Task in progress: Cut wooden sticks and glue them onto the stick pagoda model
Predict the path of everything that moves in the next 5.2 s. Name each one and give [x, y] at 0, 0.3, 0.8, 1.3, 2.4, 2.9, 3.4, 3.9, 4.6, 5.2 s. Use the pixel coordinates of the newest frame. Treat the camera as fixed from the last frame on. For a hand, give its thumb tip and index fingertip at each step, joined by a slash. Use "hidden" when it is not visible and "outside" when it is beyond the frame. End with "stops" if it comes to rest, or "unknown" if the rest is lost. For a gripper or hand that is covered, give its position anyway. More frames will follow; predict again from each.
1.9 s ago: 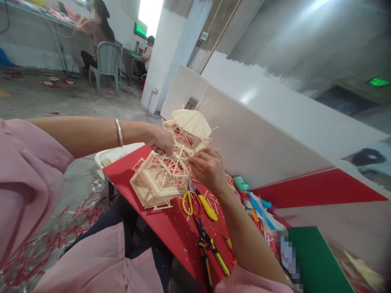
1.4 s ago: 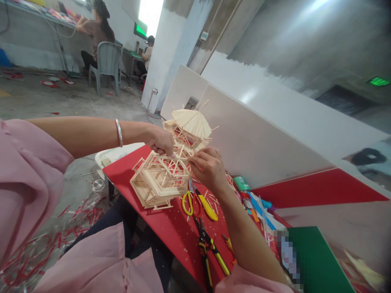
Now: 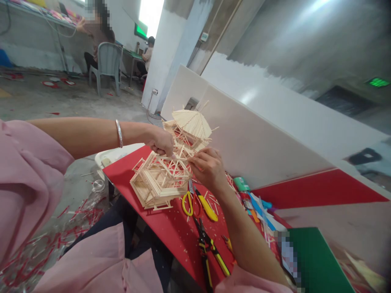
right hand: [189, 159]/[188, 163] [189, 159]/[188, 163] [189, 159]/[188, 163] [189, 159]/[188, 163] [193, 157]/[188, 143] [193, 160]/[190, 143] [193, 160]/[188, 146] [193, 153]/[186, 144] [193, 154]/[187, 148] [192, 153]/[186, 147]

